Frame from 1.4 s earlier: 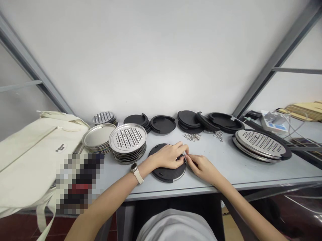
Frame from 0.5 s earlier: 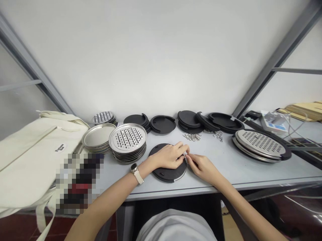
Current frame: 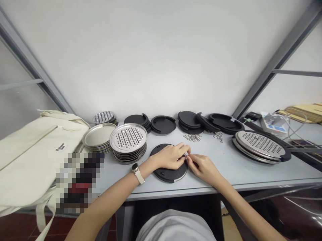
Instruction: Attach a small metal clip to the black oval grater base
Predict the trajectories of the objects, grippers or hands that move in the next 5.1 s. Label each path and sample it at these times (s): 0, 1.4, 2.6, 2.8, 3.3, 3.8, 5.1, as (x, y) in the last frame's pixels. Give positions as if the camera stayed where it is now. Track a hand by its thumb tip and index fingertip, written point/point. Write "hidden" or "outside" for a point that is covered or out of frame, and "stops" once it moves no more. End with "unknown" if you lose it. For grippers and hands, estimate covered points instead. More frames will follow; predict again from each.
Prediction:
left hand: (185, 158)/(189, 154) (180, 150)/(185, 148) (184, 155)/(180, 153) (186, 159)/(183, 155) (184, 157)/(182, 156) (184, 159)/(186, 154) (185, 160)/(190, 150)

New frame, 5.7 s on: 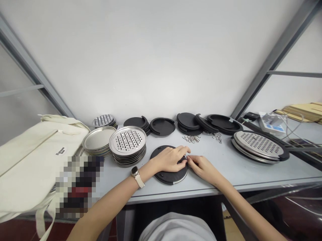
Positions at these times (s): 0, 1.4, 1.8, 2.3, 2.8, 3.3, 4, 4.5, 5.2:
left hand: (185, 161)/(190, 153) (186, 161)/(187, 158) (186, 160)/(186, 159) (186, 160)/(186, 159) (186, 161)/(186, 159) (186, 161)/(186, 159) (186, 160)/(186, 158) (185, 163)/(181, 155) (185, 162)/(182, 160)
right hand: (187, 159)/(191, 169) (186, 159)/(190, 168) (186, 159)/(190, 168) (187, 159)/(188, 167) (188, 157)/(187, 164) (189, 156)/(188, 161) (187, 158)/(185, 162) (187, 157)/(188, 164) (187, 156)/(190, 163)

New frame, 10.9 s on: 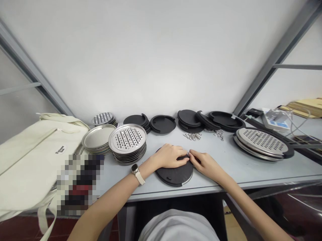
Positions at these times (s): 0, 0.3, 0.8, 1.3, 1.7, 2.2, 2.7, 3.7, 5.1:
left hand: (188, 160)/(183, 159) (188, 159)/(183, 159) (187, 159)/(182, 159) (188, 160)/(183, 159) (188, 160)/(184, 159) (188, 160)/(183, 160) (188, 160)/(183, 159) (188, 160)/(183, 159) (188, 159)/(187, 150)

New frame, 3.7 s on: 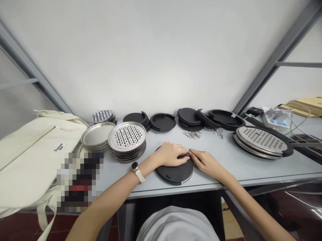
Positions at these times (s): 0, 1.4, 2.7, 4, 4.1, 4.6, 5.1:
left hand: (188, 158)/(183, 157) (188, 157)/(187, 148) (188, 156)/(187, 152) (186, 154)/(186, 149) (186, 154)/(186, 149) (186, 154)/(185, 150) (186, 154)/(183, 150)

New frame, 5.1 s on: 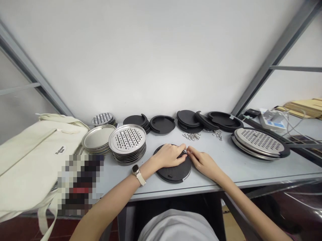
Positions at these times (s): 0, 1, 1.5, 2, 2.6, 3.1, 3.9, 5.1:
right hand: (189, 153)/(188, 157) (189, 153)/(188, 156) (189, 153)/(188, 157) (189, 154)/(188, 158) (189, 153)/(190, 158) (189, 154)/(191, 159) (192, 152)/(195, 158) (189, 154)/(192, 160)

